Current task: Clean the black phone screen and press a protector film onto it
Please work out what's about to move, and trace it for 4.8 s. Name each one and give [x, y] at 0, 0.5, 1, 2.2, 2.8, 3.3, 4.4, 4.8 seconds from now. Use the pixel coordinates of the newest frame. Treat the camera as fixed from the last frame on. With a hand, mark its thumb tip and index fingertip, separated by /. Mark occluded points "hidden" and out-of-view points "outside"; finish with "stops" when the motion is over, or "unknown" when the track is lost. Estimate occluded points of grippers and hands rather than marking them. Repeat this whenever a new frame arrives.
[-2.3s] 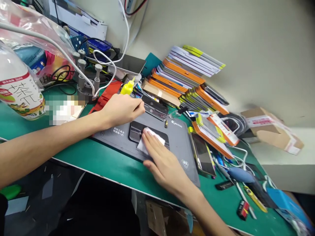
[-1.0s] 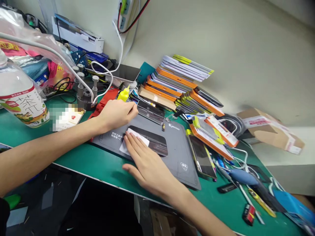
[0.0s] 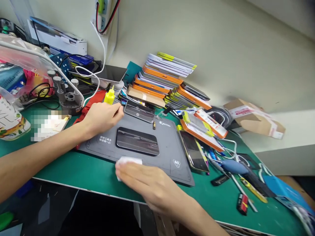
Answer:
white cleaning wipe: [128, 164] [187, 135] [186, 132] [176, 135] [176, 140] [153, 139] [168, 139] [174, 139]
left hand: [120, 109]/[115, 117] [131, 122]/[127, 118] [131, 144]/[146, 126] [130, 150]/[141, 125] [133, 153]/[139, 125] [131, 122]/[130, 122] [127, 116]/[128, 123] [130, 109]/[125, 121]
right hand: [139, 177]/[116, 166] [189, 126]/[179, 123] [181, 126]/[176, 114] [175, 134]/[171, 136] [174, 132]/[171, 136] [147, 134]/[147, 137] unknown

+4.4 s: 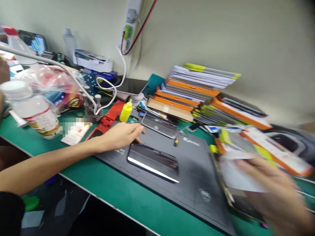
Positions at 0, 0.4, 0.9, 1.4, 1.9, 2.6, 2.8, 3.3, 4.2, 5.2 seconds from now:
white cleaning wipe: [192, 160] [200, 162] [179, 158] [177, 184] [166, 152] [165, 162] [163, 163] [165, 174] [154, 156] [145, 144]
left hand: [143, 128]/[144, 135] [146, 122]/[140, 133] [135, 125]/[139, 125] [134, 127]/[138, 130] [135, 127]/[136, 131] [135, 128]/[134, 135] [134, 128]/[133, 135] [135, 128]/[134, 135] [136, 126]/[135, 132] [137, 119]/[133, 131]

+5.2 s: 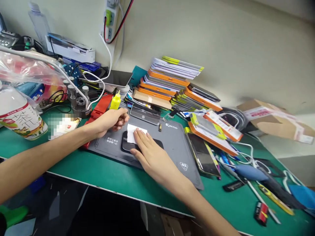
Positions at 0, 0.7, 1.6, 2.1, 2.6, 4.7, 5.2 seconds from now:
white cleaning wipe: [136, 134] [125, 146] [136, 137] [142, 143] [161, 158] hidden [196, 159]
black phone: [142, 144] [142, 144] [142, 144] [142, 144] [142, 144] hidden [149, 143]
left hand: [128, 111]/[125, 123] [131, 112]/[131, 115] [126, 114]/[126, 117] stops
right hand: [130, 158]/[132, 137] [114, 167]/[120, 141] [130, 161]/[132, 139] [136, 166]/[138, 141] [158, 170]/[158, 148] unknown

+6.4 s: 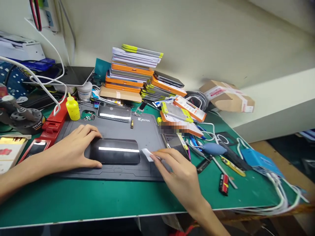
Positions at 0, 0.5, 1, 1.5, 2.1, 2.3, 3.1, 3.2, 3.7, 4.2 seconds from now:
white cleaning wipe: [148, 155] [132, 157] [130, 159] [130, 157] [120, 143] [120, 158] [106, 147] [107, 160] [103, 162] [97, 153]
left hand: [102, 164]/[101, 139] [96, 131]/[100, 138] [97, 133]/[100, 140] [97, 132]/[100, 139] [97, 132]/[101, 138] [97, 133]/[101, 140] [98, 133]/[101, 140] [99, 133]/[101, 142] [90, 121]/[97, 134] [87, 119]/[89, 133]
right hand: [154, 157]/[149, 155] [132, 180]/[129, 155] [126, 185]/[127, 157] [124, 182]/[126, 154] [113, 170]/[115, 144] [114, 184]/[113, 153] [99, 177]/[102, 147] [99, 189]/[99, 155] [94, 192]/[94, 157] [81, 190]/[88, 154]

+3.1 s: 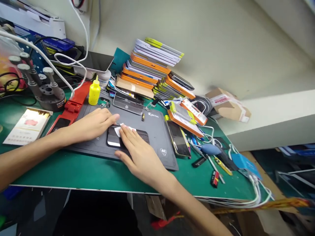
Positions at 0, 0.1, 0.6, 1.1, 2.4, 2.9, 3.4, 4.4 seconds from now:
white cleaning wipe: [123, 131] [125, 142] [120, 143] [114, 135] [124, 126] [134, 130] [142, 142] [150, 137]
left hand: [120, 117]/[116, 125] [120, 117]/[116, 127] [115, 104]/[115, 118] [112, 101]/[110, 115] [115, 103]/[110, 115] [116, 105]/[110, 117] [115, 107]/[109, 119] [117, 109]/[109, 121]
right hand: [115, 156]/[118, 131] [115, 166]/[117, 137] [111, 168]/[112, 138] [99, 165]/[105, 135] [114, 150]/[120, 129] [120, 154]/[128, 132] [128, 162]/[134, 138] [141, 156]/[143, 137]

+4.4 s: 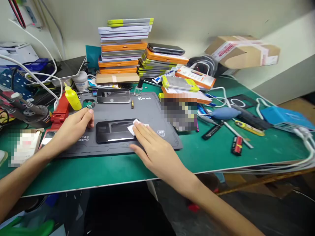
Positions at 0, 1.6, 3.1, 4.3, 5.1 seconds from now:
white cleaning wipe: [136, 127] [177, 136] [131, 138] [129, 141] [120, 144]
left hand: [94, 112]/[92, 124] [93, 116]/[92, 128] [92, 115]/[88, 132] [93, 118]/[98, 126] [97, 122]/[101, 125]
right hand: [130, 148]/[131, 128] [177, 118]/[176, 114] [140, 153]/[131, 132] [130, 158]/[122, 135] [118, 167]/[111, 138]

